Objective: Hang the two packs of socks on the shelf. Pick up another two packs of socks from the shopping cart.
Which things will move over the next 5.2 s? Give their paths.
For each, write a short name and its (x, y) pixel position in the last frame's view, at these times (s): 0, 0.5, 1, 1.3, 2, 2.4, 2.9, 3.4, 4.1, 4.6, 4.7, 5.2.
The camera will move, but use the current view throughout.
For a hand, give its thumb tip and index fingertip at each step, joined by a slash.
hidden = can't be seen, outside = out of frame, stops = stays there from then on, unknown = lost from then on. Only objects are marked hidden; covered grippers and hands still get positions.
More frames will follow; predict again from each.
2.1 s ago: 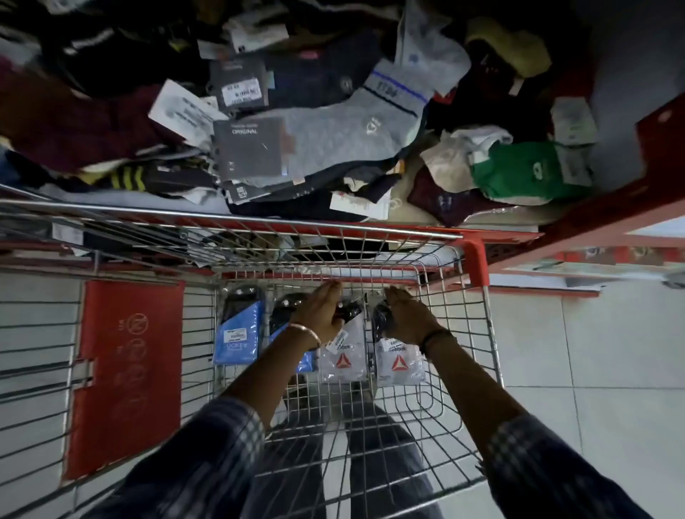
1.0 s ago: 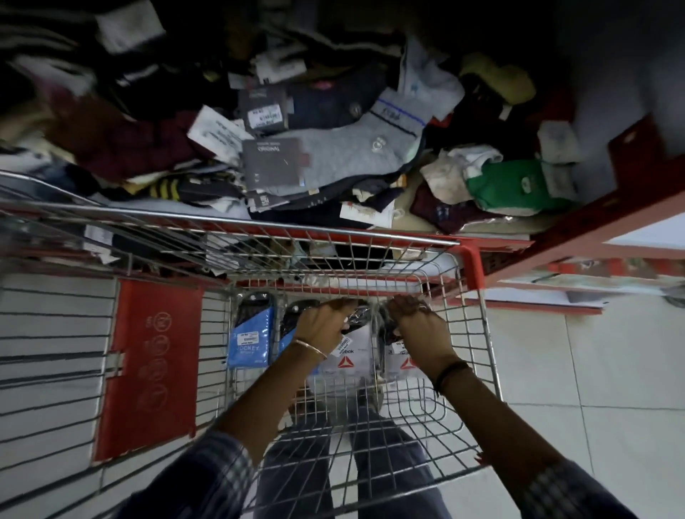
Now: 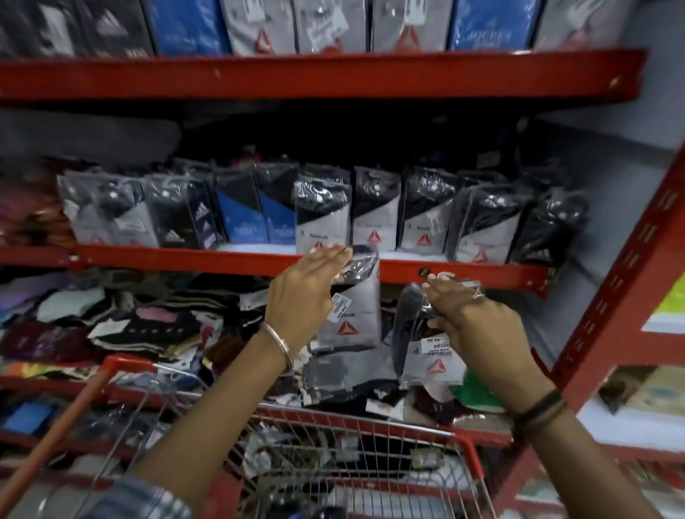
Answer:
grey and black Reebok sock pack: (349, 302) (386, 201) (377, 218) (379, 224) (373, 226) stops
grey and black Reebok sock pack: (430, 337) (447, 275) (431, 226) (424, 222) (431, 227) stops
blue and black Jockey sock pack: outside outside outside outside outside outside outside outside outside outside outside (257, 472)
blue and black Jockey sock pack: outside outside outside outside outside outside outside outside outside outside outside (310, 481)
left hand: (312, 290)/(345, 251) (358, 188)/(385, 156) (357, 217)/(382, 186) (360, 223)/(380, 190) (351, 289)/(358, 270) (300, 421)/(308, 409) (273, 507)/(288, 481) outside/(296, 490) (282, 513)/(292, 496) (279, 510)/(290, 494) (277, 505)/(288, 487) (249, 470)/(269, 434)
right hand: (437, 331)/(424, 292) (455, 260)/(443, 224) (437, 215)/(425, 182) (431, 210)/(424, 182) (379, 291)/(382, 260) (340, 434)/(341, 402) (325, 515)/(326, 485) outside/(317, 508) outside/(318, 517) outside outside (340, 475)/(316, 448)

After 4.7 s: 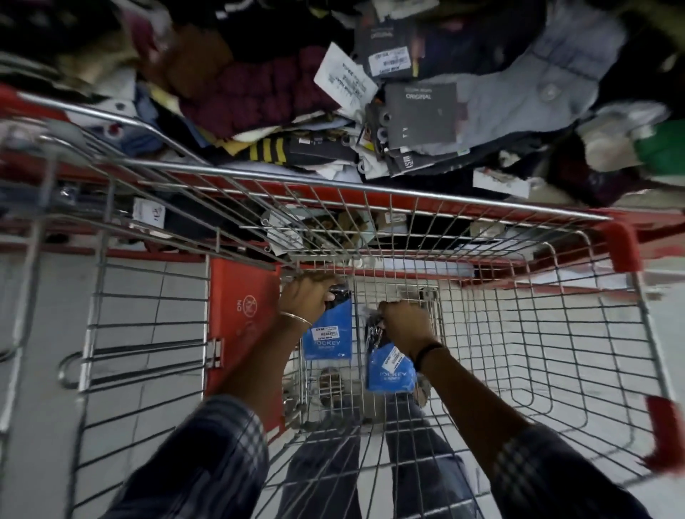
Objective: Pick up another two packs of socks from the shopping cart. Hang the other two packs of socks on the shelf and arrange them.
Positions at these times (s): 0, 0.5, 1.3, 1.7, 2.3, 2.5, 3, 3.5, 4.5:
blue and black Jockey sock pack: (329, 323) (333, 293) hidden hidden hidden hidden hidden hidden hidden
blue and black Jockey sock pack: (390, 355) (425, 305) hidden hidden hidden hidden hidden hidden hidden
left hand: (329, 291)/(340, 273) (306, 280)/(332, 231) unknown
right hand: (388, 316)/(380, 311) (465, 289)/(431, 256) unknown

